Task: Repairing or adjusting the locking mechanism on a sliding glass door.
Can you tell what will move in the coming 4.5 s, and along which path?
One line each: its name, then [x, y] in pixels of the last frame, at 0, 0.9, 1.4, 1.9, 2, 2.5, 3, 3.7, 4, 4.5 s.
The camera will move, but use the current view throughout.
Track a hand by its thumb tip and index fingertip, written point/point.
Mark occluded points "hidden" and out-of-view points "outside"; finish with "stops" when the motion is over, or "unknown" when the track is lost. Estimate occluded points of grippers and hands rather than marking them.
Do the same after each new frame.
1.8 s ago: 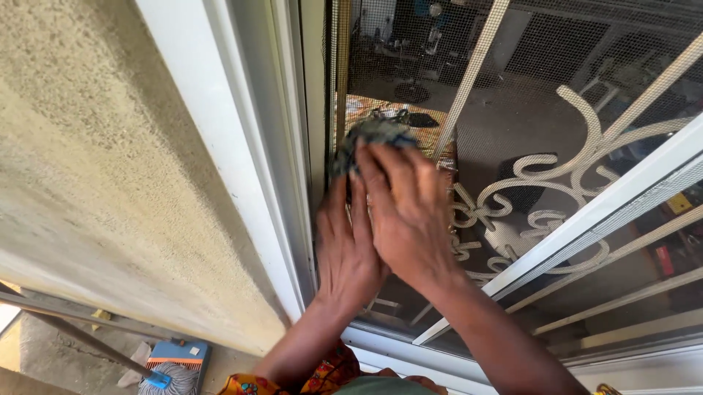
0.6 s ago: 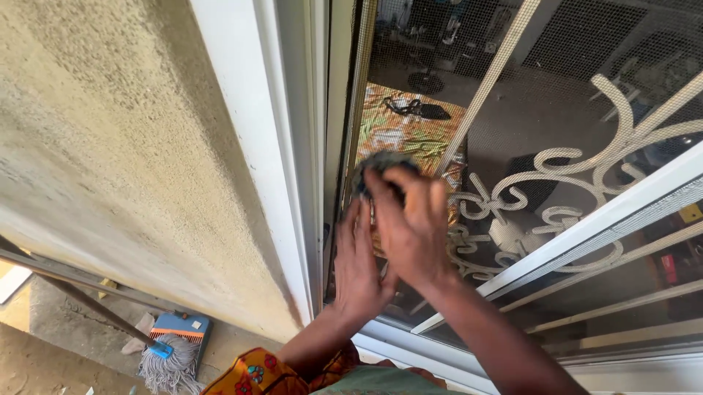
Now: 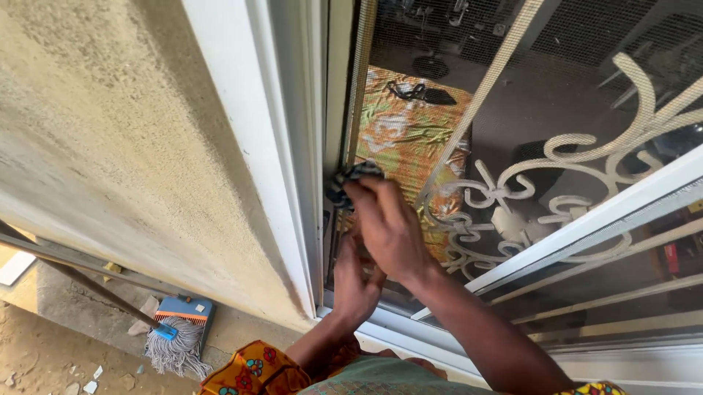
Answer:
dark blue striped cloth: [353, 182] [368, 191] [355, 224] [394, 196] [388, 216] [411, 192] [395, 225] [381, 231] [435, 190] [427, 246]
left hand: [384, 268]/[368, 231] [375, 257]/[373, 218] [358, 260]/[361, 243] [386, 220]/[371, 211] [378, 231]/[367, 221] [387, 207]/[372, 202] [384, 246]/[366, 226] [380, 252]/[361, 238] [402, 204]/[383, 193] [400, 249]/[394, 236]
right hand: [358, 205]/[352, 184] [376, 213]/[363, 194] [371, 249]/[364, 224] [402, 218]/[407, 186] [398, 235]/[399, 207] [434, 207]/[463, 183] [399, 254]/[398, 223] [394, 257]/[388, 227] [448, 211]/[462, 177] [429, 261]/[435, 243]

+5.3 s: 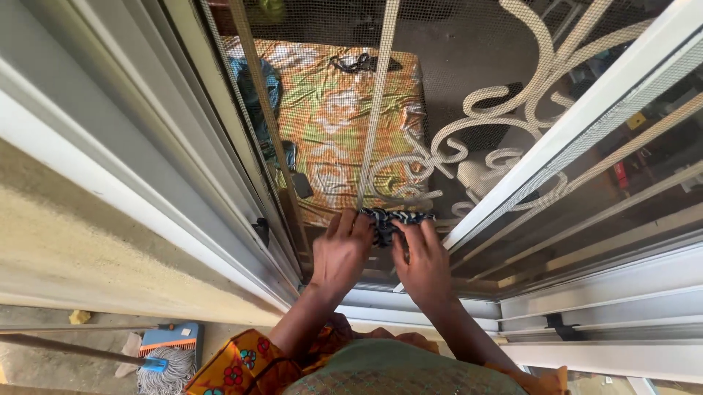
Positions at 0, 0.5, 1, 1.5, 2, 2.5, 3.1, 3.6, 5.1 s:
dark blue striped cloth: [391, 224] [439, 177] [474, 161] [524, 151] [528, 167] [499, 191] [470, 202] [453, 205] [452, 221]
left hand: [371, 229]/[366, 226] [404, 189]/[405, 173] [435, 197]/[428, 183] [468, 206]/[475, 186] [490, 210]/[493, 185] [470, 217]/[473, 205] [456, 215]/[461, 206] [457, 216]/[447, 218] [440, 235]/[439, 229]
right hand: [392, 239]/[396, 223] [412, 213]/[441, 178] [443, 198]/[454, 161] [439, 222]/[519, 155] [463, 220]/[515, 174] [441, 255]/[507, 202] [441, 260]/[474, 218] [442, 260]/[457, 225] [418, 275]/[452, 235]

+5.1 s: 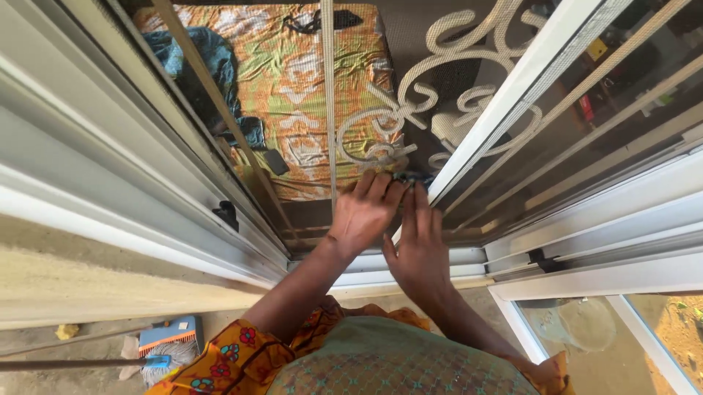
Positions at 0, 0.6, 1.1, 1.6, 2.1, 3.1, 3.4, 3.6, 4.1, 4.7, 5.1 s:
dark blue striped cloth: [409, 179] [392, 174] [399, 146] [342, 213] [318, 177] [317, 222] [355, 210] [368, 205] [382, 211] [397, 206] [383, 214]
left hand: [398, 196]/[396, 189] [372, 188]/[377, 178] [371, 171]/[377, 157] [327, 216]/[324, 216] [301, 183]/[294, 191] [308, 227]/[303, 222] [353, 217]/[351, 212] [364, 215]/[362, 212] [369, 221]/[379, 208] [384, 223]/[398, 197] [364, 230]/[379, 207]
right hand: [383, 239]/[410, 193] [384, 222]/[391, 185] [383, 200]/[399, 158] [355, 238]/[343, 213] [343, 212]/[325, 180] [334, 241]/[320, 224] [362, 247]/[354, 225] [361, 250]/[366, 220] [366, 255]/[378, 220] [357, 261]/[385, 221] [352, 245]/[361, 222]

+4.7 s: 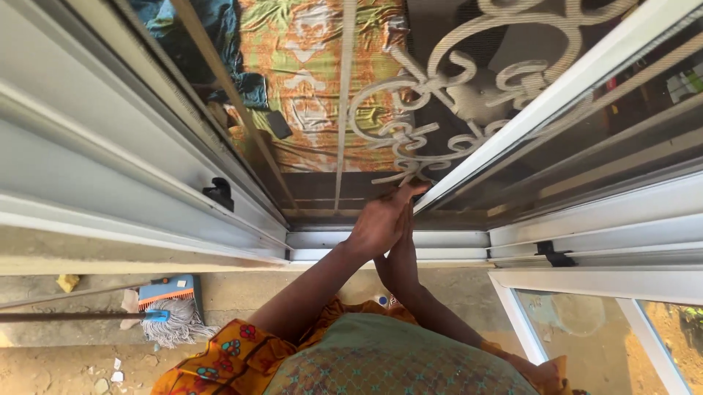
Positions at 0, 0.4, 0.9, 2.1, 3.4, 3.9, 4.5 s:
dark blue striped cloth: [418, 191] [401, 198] [317, 197] [374, 197] [292, 215] [310, 207] [336, 200]
left hand: [404, 208]/[422, 182] [380, 214]/[400, 190] [309, 235]/[304, 196] [347, 231]/[361, 196] [298, 227]/[287, 217] [313, 226]/[302, 201] [335, 215]/[329, 202]
right hand: [369, 244]/[402, 205] [364, 227]/[376, 204] [315, 237]/[306, 207] [350, 234]/[351, 205] [304, 240]/[294, 229] [319, 231]/[316, 215] [335, 232]/[338, 212]

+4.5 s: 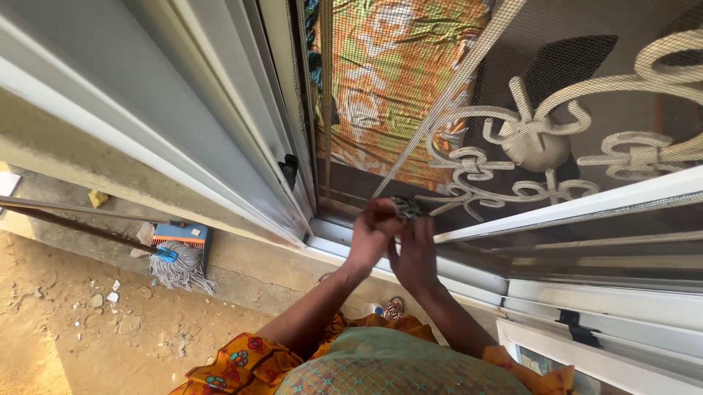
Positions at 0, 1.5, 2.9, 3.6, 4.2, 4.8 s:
dark blue striped cloth: [403, 208] [430, 214] [459, 222] [380, 207] [432, 220] [392, 218]
left hand: [398, 223]/[394, 208] [413, 222]/[418, 206] [434, 244]/[456, 224] [372, 220]/[370, 202] [418, 234]/[418, 216] [366, 221]/[377, 217]
right hand: [393, 240]/[403, 221] [408, 245]/[423, 216] [412, 244]/[446, 221] [376, 239]/[378, 207] [416, 243]/[427, 218] [399, 226]/[394, 222]

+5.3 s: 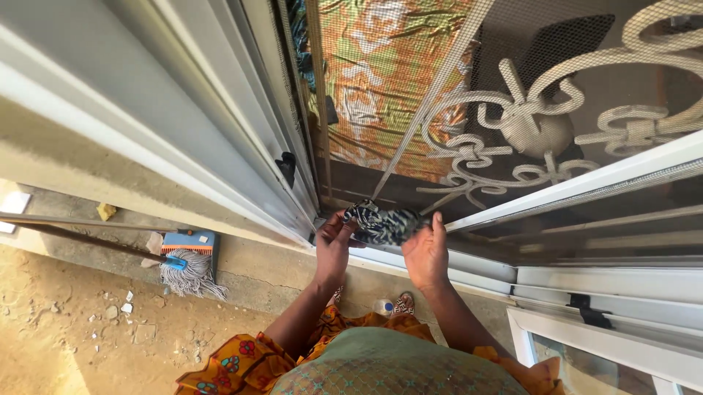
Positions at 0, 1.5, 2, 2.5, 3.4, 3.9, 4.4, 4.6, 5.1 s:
dark blue striped cloth: [382, 223] [381, 203] [379, 200] [368, 189] [351, 196] [342, 178] [330, 176] [332, 167] [266, 123]
left hand: [354, 219]/[357, 215] [351, 204]/[354, 206] [366, 203]/[368, 201] [350, 188]/[352, 189] [337, 201]/[336, 198] [327, 187]/[334, 186] [319, 192]/[328, 184] [308, 186]/[322, 174] [294, 190]/[310, 158]
right hand: [437, 215]/[421, 227] [414, 225]/[420, 218] [400, 224]/[401, 201] [388, 217]/[391, 187] [366, 225]/[365, 194] [360, 221]/[361, 182] [349, 213]/[343, 175] [343, 205]/[341, 174] [292, 199]/[275, 147]

